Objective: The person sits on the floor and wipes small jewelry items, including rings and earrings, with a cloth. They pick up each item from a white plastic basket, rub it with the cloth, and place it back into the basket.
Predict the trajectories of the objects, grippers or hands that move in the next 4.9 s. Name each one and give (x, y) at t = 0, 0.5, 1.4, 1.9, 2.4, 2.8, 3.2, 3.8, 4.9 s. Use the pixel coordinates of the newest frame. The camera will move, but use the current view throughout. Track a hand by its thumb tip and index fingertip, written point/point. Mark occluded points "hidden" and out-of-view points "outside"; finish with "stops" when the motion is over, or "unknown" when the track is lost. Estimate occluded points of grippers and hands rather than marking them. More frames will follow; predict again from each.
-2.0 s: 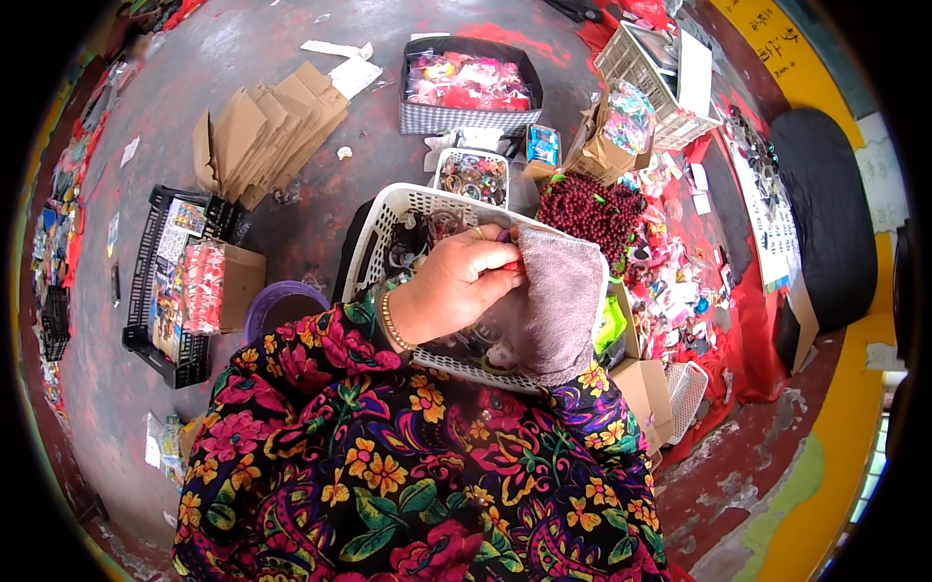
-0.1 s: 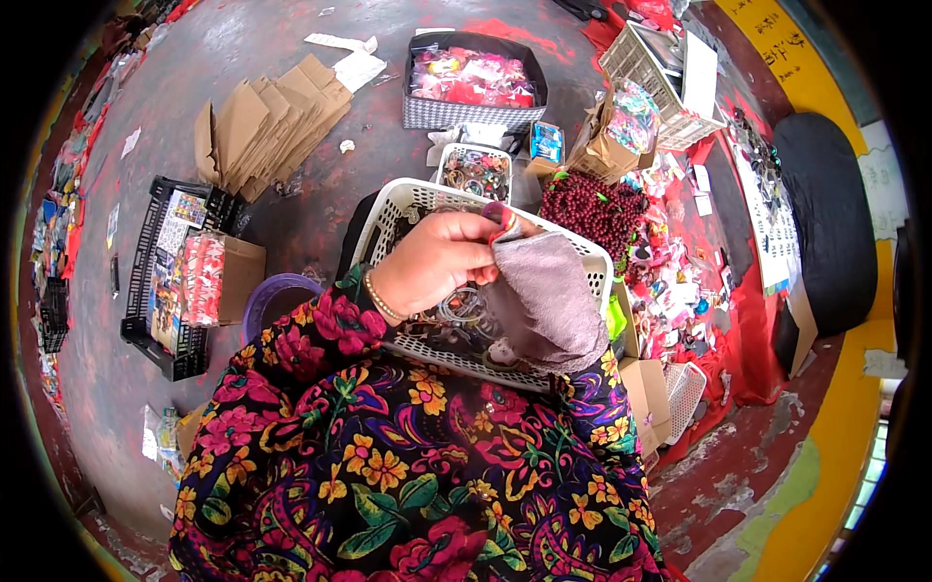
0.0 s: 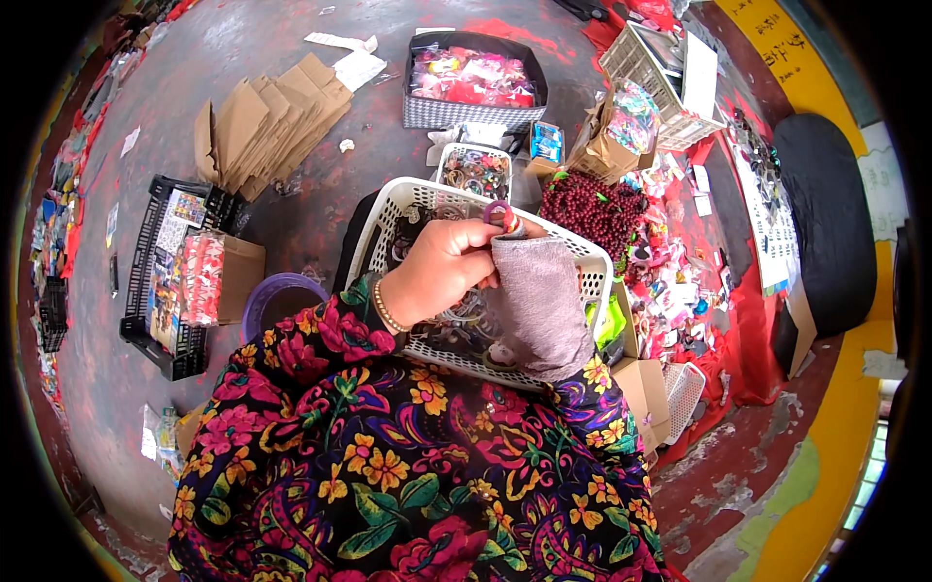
mauve cleaning cloth: (540, 308) (556, 291) (551, 297) (539, 306) (554, 293) (565, 271) (558, 283) (564, 295) (586, 302)
purple hair tie with red charm: (499, 218) (513, 237) (519, 274) (506, 247) (493, 221) (478, 218) (496, 259) (526, 272) (471, 148)
left hand: (498, 260)/(521, 244) (511, 261)/(525, 265) (509, 291)/(516, 298) (506, 286)/(514, 297) (488, 251)/(493, 270) (477, 251)/(487, 245) (483, 232)/(497, 276) (503, 261)/(514, 284) (477, 131)/(475, 147)
right hand: (497, 267)/(488, 234) (504, 257)/(520, 236) (490, 282)/(500, 240) (479, 286)/(468, 240) (511, 278)/(523, 233) (518, 250)/(519, 228) (521, 234)/(508, 204) (520, 278)/(536, 244) (552, 276)/(586, 269)

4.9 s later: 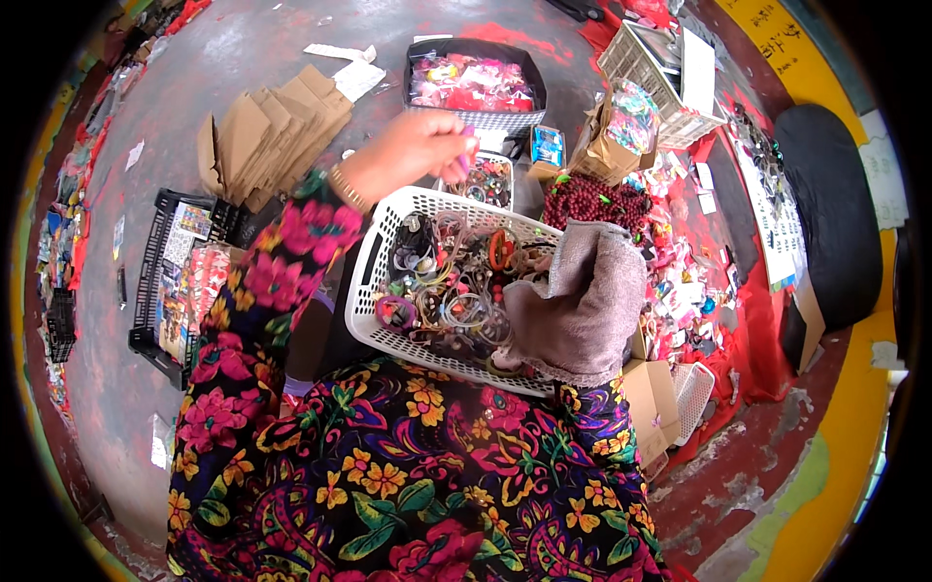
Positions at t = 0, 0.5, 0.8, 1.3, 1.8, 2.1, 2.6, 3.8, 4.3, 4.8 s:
mauve cleaning cloth: (582, 308) (588, 306) (583, 302) (580, 305) (568, 299) (564, 298) (560, 295) (547, 316) (554, 303) (552, 307)
orange hair tie with red charm: (499, 250) (499, 250) (500, 259) (476, 255) (472, 215) (489, 229) (484, 243) hidden (492, 252) (503, 260)
left hand: (471, 140)/(470, 156) (518, 128)/(513, 126) (481, 266)/(499, 264) (470, 231)/(476, 233) (472, 232)/(489, 215) (479, 240)/(495, 229) (497, 257)/(493, 263) (493, 306)/(519, 294) (502, 268)/(508, 270) (488, 247)/(516, 257)
right hand: (549, 283)/(582, 275) (560, 273)/(598, 248) (559, 279)/(596, 240) (554, 278)/(581, 265) (549, 257)/(558, 254) (550, 244)/(552, 240) (526, 249)/(528, 227) (497, 305)/(486, 269) (508, 286)/(528, 244) (498, 287)/(507, 248)

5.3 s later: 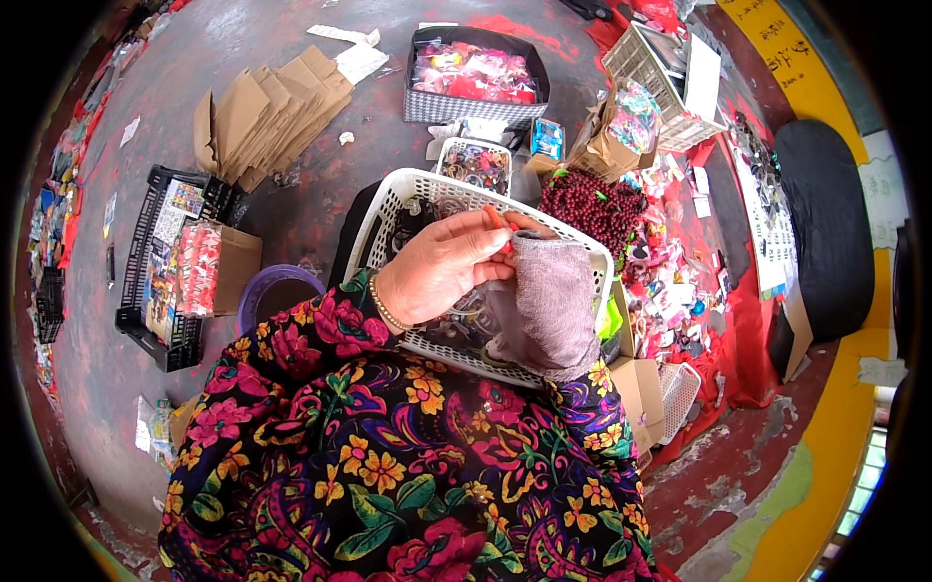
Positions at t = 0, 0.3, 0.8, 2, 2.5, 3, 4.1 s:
mauve cleaning cloth: (552, 308) (555, 307) (569, 279) (549, 312) (556, 306) stops
orange hair tie with red charm: (499, 236) (512, 249) (494, 259) (476, 320) (482, 274) (483, 292) (507, 234)
left hand: (490, 229)/(517, 224) (505, 256)/(523, 258) (481, 233)/(490, 263) (482, 286)/(474, 314) (463, 259)/(482, 277) (490, 295)/(480, 285) (515, 278)/(535, 252)
right hand: (500, 272)/(499, 225) (505, 288)/(514, 234) (530, 246)/(558, 198) (488, 310)/(477, 302) (492, 316)/(482, 279) (508, 329)/(485, 273) (496, 280)/(499, 238)

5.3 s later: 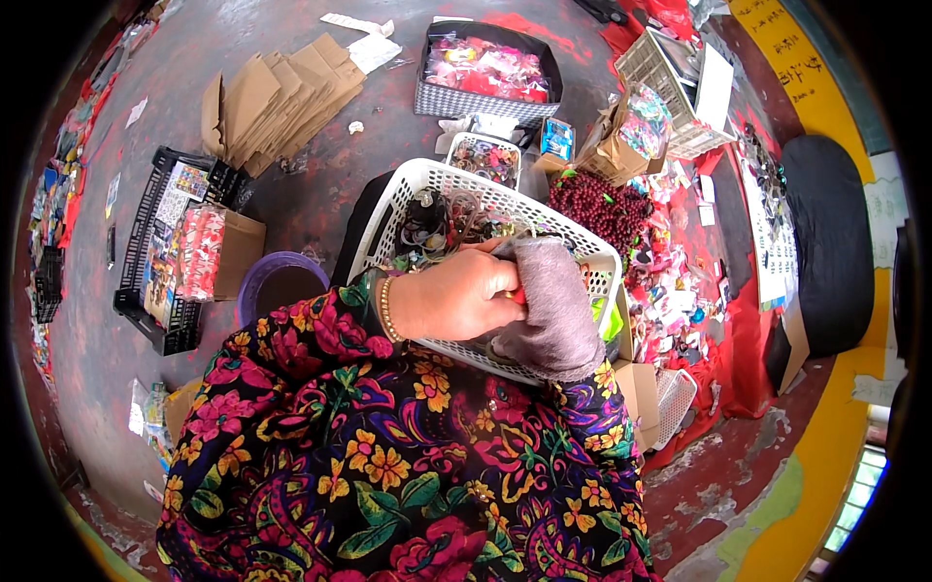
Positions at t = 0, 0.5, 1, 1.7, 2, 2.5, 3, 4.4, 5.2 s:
mauve cleaning cloth: (553, 310) (587, 316) (578, 311) (581, 309) (577, 309) (570, 300) (560, 301) (575, 297) (564, 308)
orange hair tie with red charm: (518, 295) (474, 161) hidden hidden hidden hidden hidden hidden hidden
thin pale pink knotted hair tie: hidden hidden hidden hidden hidden (482, 216) (509, 226) (527, 265) (512, 266)
left hand: (515, 312)/(524, 304) (470, 189)/(469, 188) (489, 118)/(484, 119) (465, 232)/(459, 224) (456, 228)/(446, 220) (450, 203)/(472, 207) (505, 193)/(531, 201) (507, 246)/(518, 244) (503, 251)/(514, 254)
right hand: (499, 307)/(504, 254) (536, 277)/(592, 260) (535, 274)/(589, 246) (529, 282)/(622, 235) (543, 268)/(591, 250) (530, 270)/(560, 233) (518, 242)/(517, 212) (531, 267)/(565, 235) (519, 289)/(512, 252)

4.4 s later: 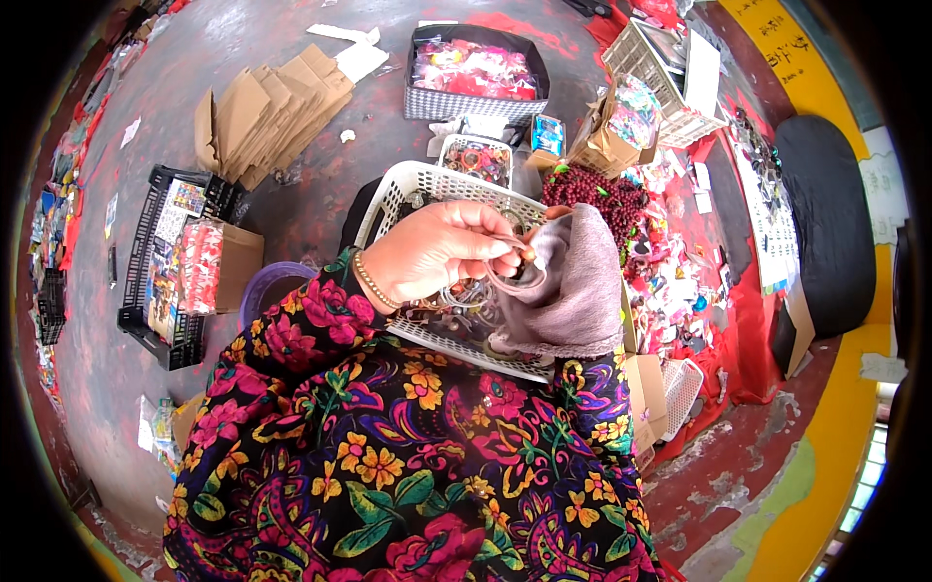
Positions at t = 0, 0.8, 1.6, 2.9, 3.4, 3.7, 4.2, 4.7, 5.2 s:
mauve cleaning cloth: (566, 288) (555, 299) (560, 298) (560, 301) (560, 284) (556, 295) (555, 303) stops
thin pale pink knotted hair tie: (517, 259) (502, 261) (502, 258) (515, 264) (499, 224) (507, 244) (503, 261) (481, 260) (499, 255)
left hand: (496, 241)/(506, 239) (493, 247)/(504, 249) (493, 242)/(498, 246) (499, 267)/(499, 270) (465, 208)/(483, 211) (484, 235)/(495, 236) (497, 268)/(489, 256) (473, 238)/(476, 232) (489, 261)/(497, 248)
right hand: (520, 261)/(553, 227) (509, 283)/(500, 247) (510, 260)/(509, 248) (515, 285)/(522, 258) (511, 255)/(510, 225) (507, 254)/(508, 239) (512, 293)/(501, 267) (506, 327)/(492, 280) (507, 290)/(500, 270)

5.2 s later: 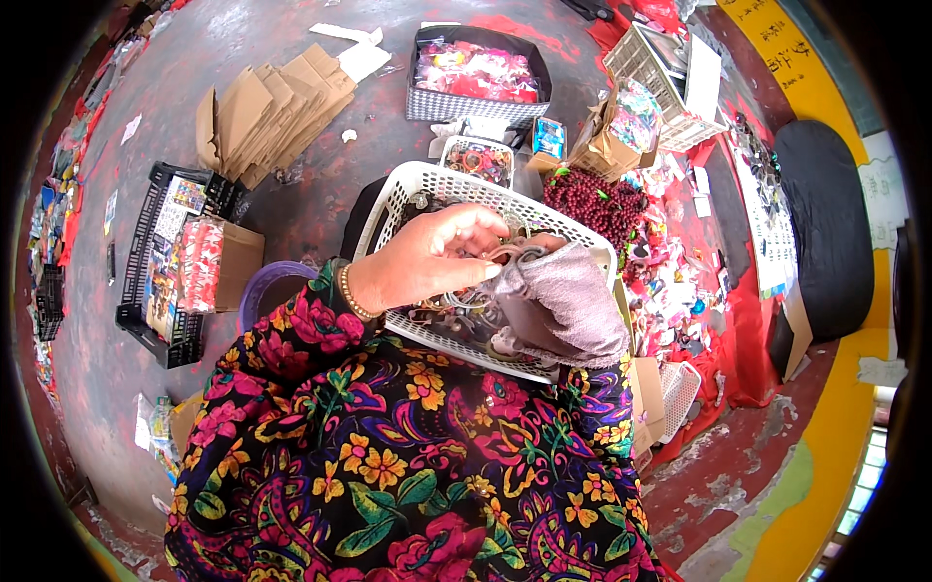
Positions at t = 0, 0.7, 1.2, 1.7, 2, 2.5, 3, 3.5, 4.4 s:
mauve cleaning cloth: (562, 306) (561, 308) (563, 305) (563, 298) (566, 284) (557, 310) (567, 297) (560, 304) (566, 290)
thin pale pink knotted hair tie: (502, 258) (484, 281) (490, 263) (519, 276) (506, 228) (511, 254) (521, 273) (521, 249) (525, 258)
left hand: (493, 263)/(501, 250) (490, 247)/(480, 247) (465, 207)/(460, 209) (504, 270)/(509, 256) (484, 231)/(486, 236) (505, 269)/(504, 267) (498, 271)/(502, 269) (488, 259)/(499, 240) (492, 265)/(502, 264)
right hand: (510, 292)/(503, 272) (512, 303)/(499, 287) (510, 305)/(500, 289) (505, 283)/(513, 259) (538, 254)/(536, 222) (508, 308)/(511, 259) (530, 277)/(545, 255) (515, 298)/(509, 281) (522, 261)/(535, 228)

